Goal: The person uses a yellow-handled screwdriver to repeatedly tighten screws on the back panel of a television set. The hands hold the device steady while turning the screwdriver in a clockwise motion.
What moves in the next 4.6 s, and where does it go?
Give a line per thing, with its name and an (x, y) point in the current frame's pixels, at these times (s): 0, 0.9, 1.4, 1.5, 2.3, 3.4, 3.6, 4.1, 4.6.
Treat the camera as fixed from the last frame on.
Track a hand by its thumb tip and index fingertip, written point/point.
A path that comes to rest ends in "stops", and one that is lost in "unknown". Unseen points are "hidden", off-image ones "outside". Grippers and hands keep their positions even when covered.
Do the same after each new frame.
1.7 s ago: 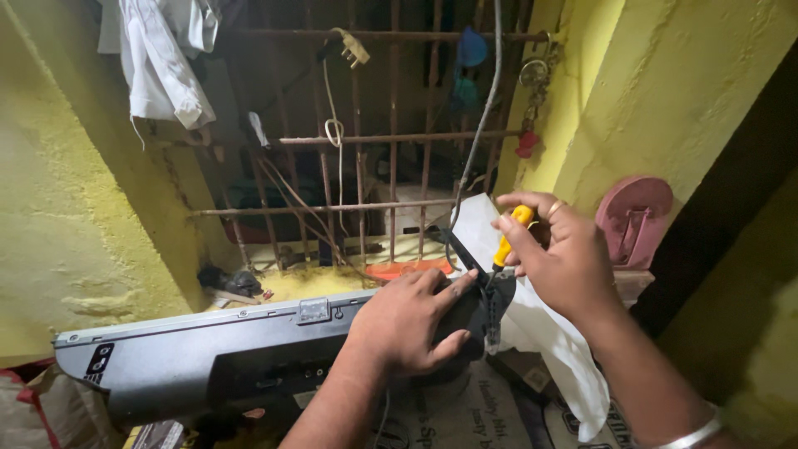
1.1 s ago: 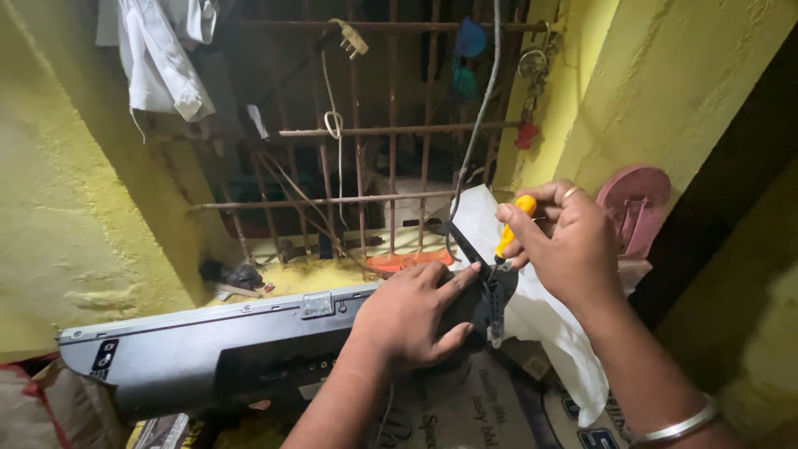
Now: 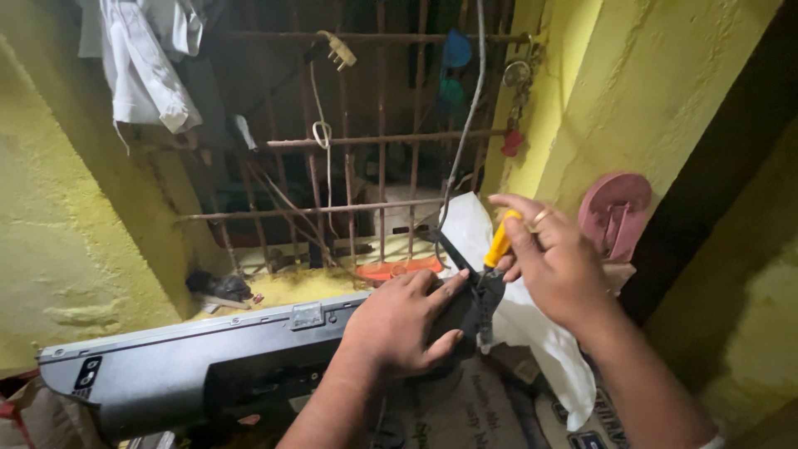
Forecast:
right hand: (505, 224)/(495, 202) (502, 214)/(488, 197) (486, 214)/(484, 199) (492, 212)/(480, 199) (494, 208)/(490, 193) (486, 213)/(494, 192) (497, 215)/(494, 192) (493, 214)/(509, 193) (491, 210)/(499, 193)

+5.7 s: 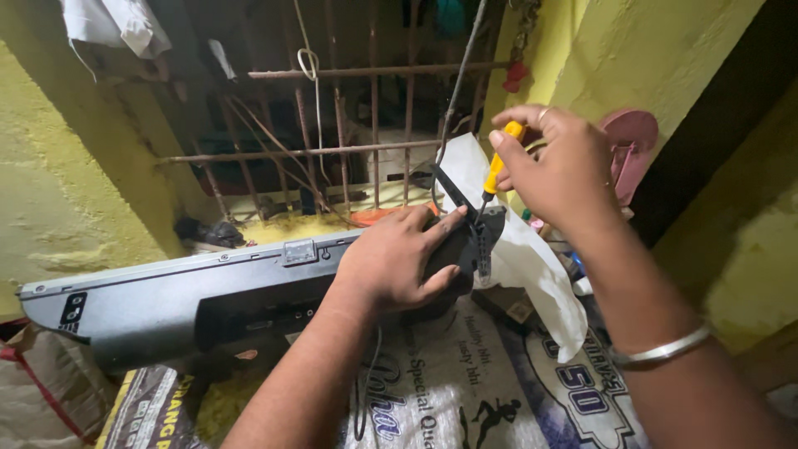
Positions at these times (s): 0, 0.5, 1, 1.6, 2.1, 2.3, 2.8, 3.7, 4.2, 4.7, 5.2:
right hand: (495, 139)/(499, 120) (487, 136)/(500, 126) (505, 136)/(496, 117) (499, 132)/(495, 123) (491, 144)/(507, 143) (483, 154)/(486, 131) (488, 137)/(504, 142) (504, 142)/(523, 144) (503, 132)/(502, 129) (506, 133)/(495, 128) (490, 138)/(505, 137)

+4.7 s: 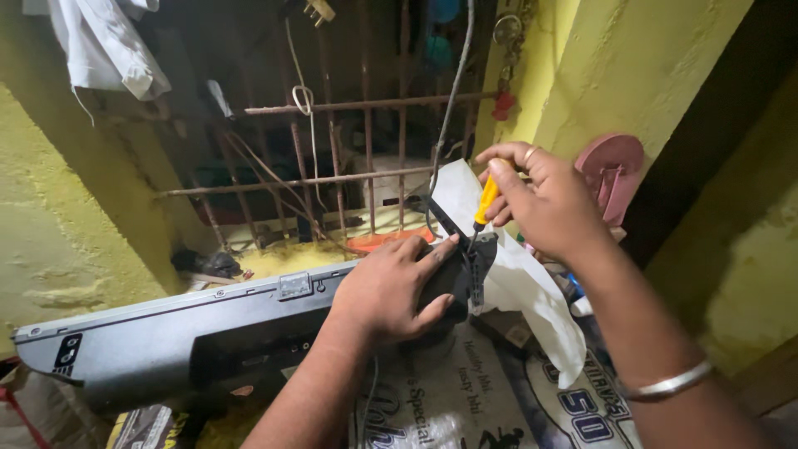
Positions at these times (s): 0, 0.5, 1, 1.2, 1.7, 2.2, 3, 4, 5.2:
right hand: (491, 168)/(481, 162) (476, 173)/(491, 171) (491, 171)/(482, 163) (484, 165)/(492, 164) (481, 177)/(467, 165) (479, 178)/(491, 157) (492, 172)/(493, 154) (486, 176)/(474, 162) (481, 172)/(480, 158)

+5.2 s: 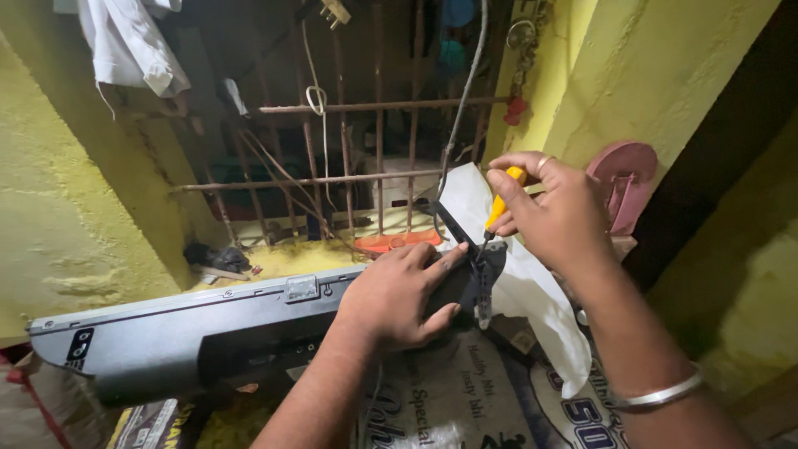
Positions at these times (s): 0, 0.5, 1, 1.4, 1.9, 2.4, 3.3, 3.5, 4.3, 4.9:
right hand: (493, 179)/(493, 164) (493, 184)/(503, 174) (502, 181)/(492, 164) (492, 189)/(496, 166) (495, 187)/(503, 172) (489, 191)/(487, 170) (493, 182)/(495, 182) (496, 184)/(517, 182) (490, 193)/(500, 178) (486, 193)/(498, 186)

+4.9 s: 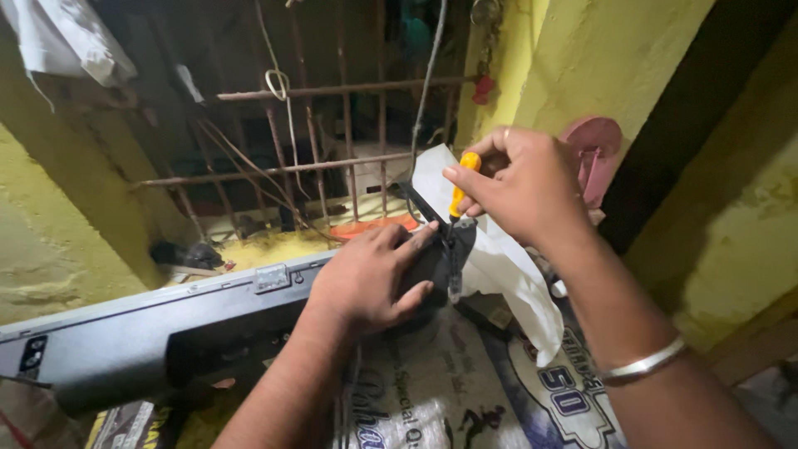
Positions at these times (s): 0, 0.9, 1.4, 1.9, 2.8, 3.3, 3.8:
yellow-handled screwdriver: (460, 192) (461, 198) (490, 191) (482, 252) (495, 296) (495, 301) (508, 296)
black flat-screen television: (232, 331) (232, 330) (232, 328) (230, 329) (228, 331) (234, 330) (266, 334)
right hand: (452, 168)/(464, 161) (447, 178)/(469, 177) (491, 144)/(496, 164) (450, 249)/(481, 278) (452, 255)/(467, 276) (455, 248)/(470, 275) (481, 257)/(478, 282)

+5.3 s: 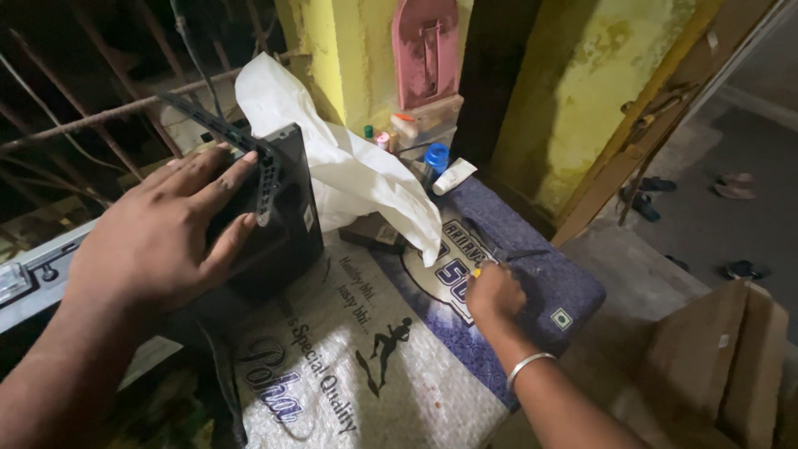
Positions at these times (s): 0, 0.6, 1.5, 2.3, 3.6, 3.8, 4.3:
yellow-handled screwdriver: (478, 274) (474, 269) (482, 186) (337, 166) (337, 161) (342, 162) (320, 150)
black flat-screen television: (50, 337) (18, 358) outside outside outside stops
left hand: (250, 224)/(251, 149) (247, 226)/(252, 151) (253, 230)/(249, 162) (235, 226)/(226, 156) (244, 228)/(235, 156) stops
right hand: (469, 275)/(482, 268) (476, 274)/(482, 274) (454, 177)/(461, 179) (282, 140)/(280, 143) (287, 143)/(282, 145) (292, 152)/(291, 152) (284, 169)/(274, 148)

